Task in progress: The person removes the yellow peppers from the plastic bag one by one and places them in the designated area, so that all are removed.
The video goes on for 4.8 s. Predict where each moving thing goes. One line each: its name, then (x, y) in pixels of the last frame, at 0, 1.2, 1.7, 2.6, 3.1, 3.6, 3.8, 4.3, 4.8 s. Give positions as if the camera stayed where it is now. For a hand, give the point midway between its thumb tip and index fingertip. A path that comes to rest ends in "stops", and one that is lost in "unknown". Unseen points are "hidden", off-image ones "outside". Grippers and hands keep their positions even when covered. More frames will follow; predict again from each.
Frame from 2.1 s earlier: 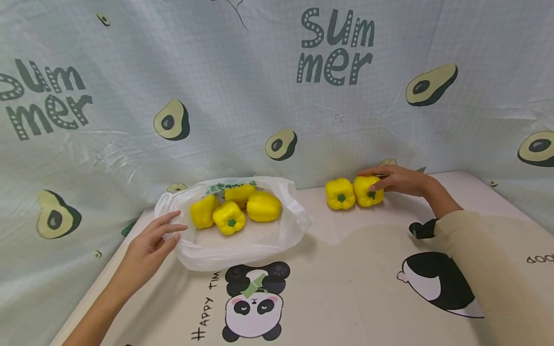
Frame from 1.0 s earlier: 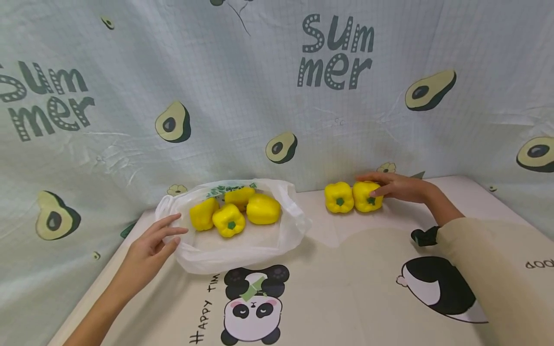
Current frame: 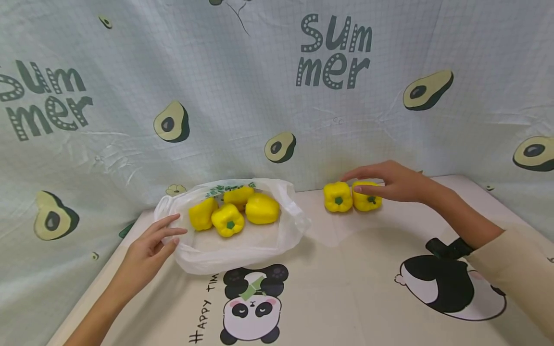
right hand: (345, 187) (295, 230) (270, 245) (233, 229) (208, 225) (200, 221) (205, 216) (218, 214) (221, 222)

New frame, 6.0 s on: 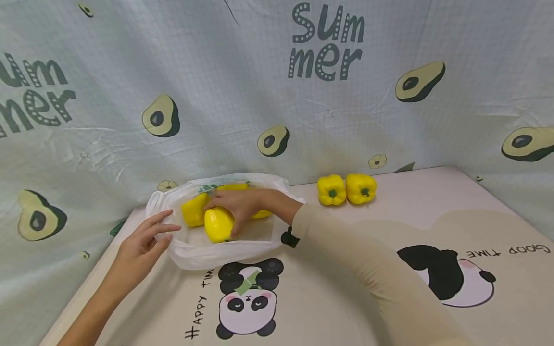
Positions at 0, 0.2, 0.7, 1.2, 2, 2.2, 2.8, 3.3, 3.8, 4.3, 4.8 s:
yellow bell pepper: (219, 224) (218, 225) (218, 216) (221, 210) (232, 210) (234, 209) (247, 205) (254, 205) (264, 204) (278, 199) (291, 195)
right hand: (213, 225) (212, 226) (211, 216) (215, 209) (226, 208) (229, 209) (240, 205) (249, 203) (259, 203) (272, 198) (285, 196)

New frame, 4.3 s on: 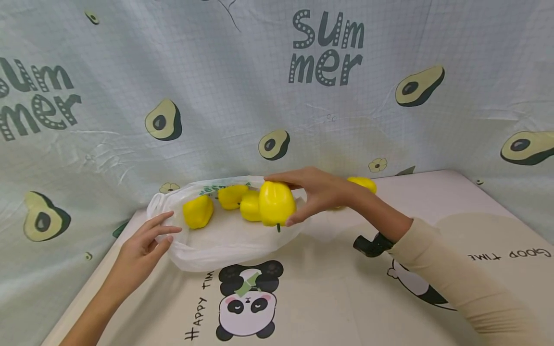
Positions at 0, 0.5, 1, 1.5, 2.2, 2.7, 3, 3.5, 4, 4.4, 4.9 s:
yellow bell pepper: (277, 203) (290, 200) (304, 200) (315, 200) (332, 197) (347, 192) (356, 187) (368, 182) (376, 178) (380, 176) (385, 177)
right hand: (272, 201) (285, 200) (300, 200) (310, 199) (328, 196) (341, 192) (351, 187) (363, 182) (371, 179) (374, 176) unknown

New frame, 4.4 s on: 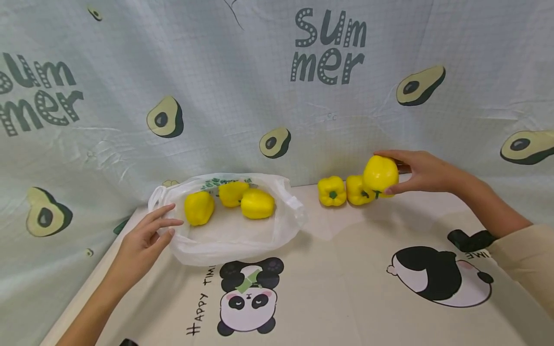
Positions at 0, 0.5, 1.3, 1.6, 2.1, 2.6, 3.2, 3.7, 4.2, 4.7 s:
yellow bell pepper: (381, 174) (385, 177) (391, 180) (396, 177) (398, 179) (395, 180) (391, 184) stops

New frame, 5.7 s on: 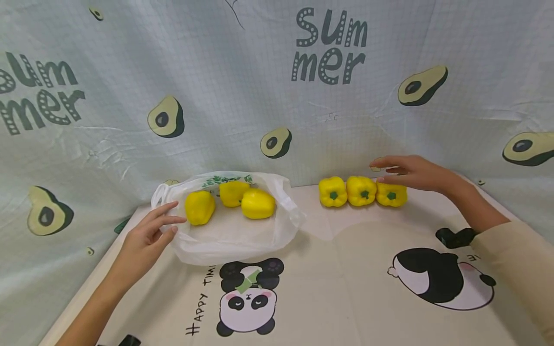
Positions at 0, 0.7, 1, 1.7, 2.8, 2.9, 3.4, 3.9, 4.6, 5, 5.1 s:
yellow bell pepper: (200, 208) (200, 208) (200, 208) (200, 208) (200, 208) (200, 208) (200, 208) (200, 208) (203, 218) (207, 222) (210, 222)
right hand: (370, 174) (339, 185) (327, 192) (302, 205) (236, 211) (228, 211) (202, 208) (193, 202) (201, 209) (203, 218) (206, 217)

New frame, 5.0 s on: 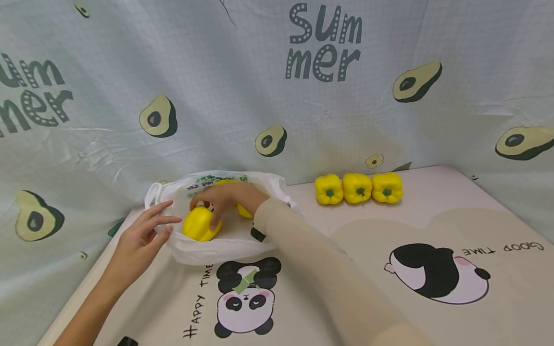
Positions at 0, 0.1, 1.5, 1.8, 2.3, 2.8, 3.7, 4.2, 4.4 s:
yellow bell pepper: (202, 224) (204, 223) (213, 209) (217, 205) (233, 205) (247, 205) (272, 187) (300, 186) (310, 186)
right hand: (198, 219) (200, 218) (199, 212) (203, 208) (223, 205) (236, 208) (265, 188) (290, 188) (302, 188)

